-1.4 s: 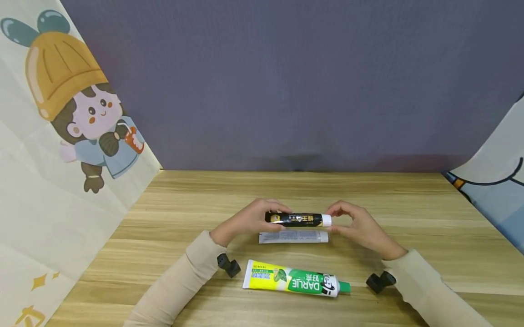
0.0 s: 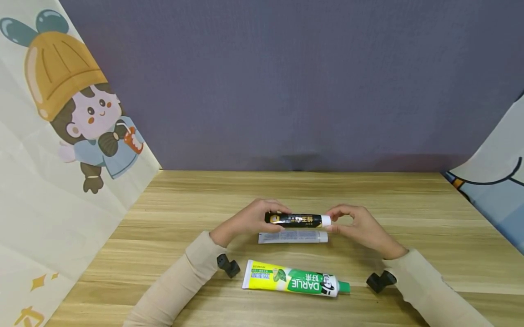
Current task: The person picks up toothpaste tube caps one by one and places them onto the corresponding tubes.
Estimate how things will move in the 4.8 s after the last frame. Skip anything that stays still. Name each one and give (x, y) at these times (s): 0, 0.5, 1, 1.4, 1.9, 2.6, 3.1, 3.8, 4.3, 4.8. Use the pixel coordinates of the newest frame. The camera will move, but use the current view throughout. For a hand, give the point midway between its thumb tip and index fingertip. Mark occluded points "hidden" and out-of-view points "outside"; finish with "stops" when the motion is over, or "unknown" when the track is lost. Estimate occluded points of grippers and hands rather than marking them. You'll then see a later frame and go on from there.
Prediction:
black toothpaste tube: (294, 220) (295, 220) (295, 220) (294, 220) (295, 220) (295, 222) (295, 221) (294, 220) (294, 213) (293, 209)
white toothpaste cap: (326, 221) (327, 221) (326, 220) (326, 220) (327, 220) (327, 222) (327, 224) (326, 219) (324, 212) (318, 210)
right hand: (328, 224) (329, 224) (330, 224) (327, 223) (329, 225) (329, 228) (329, 229) (329, 222) (335, 220) (343, 215)

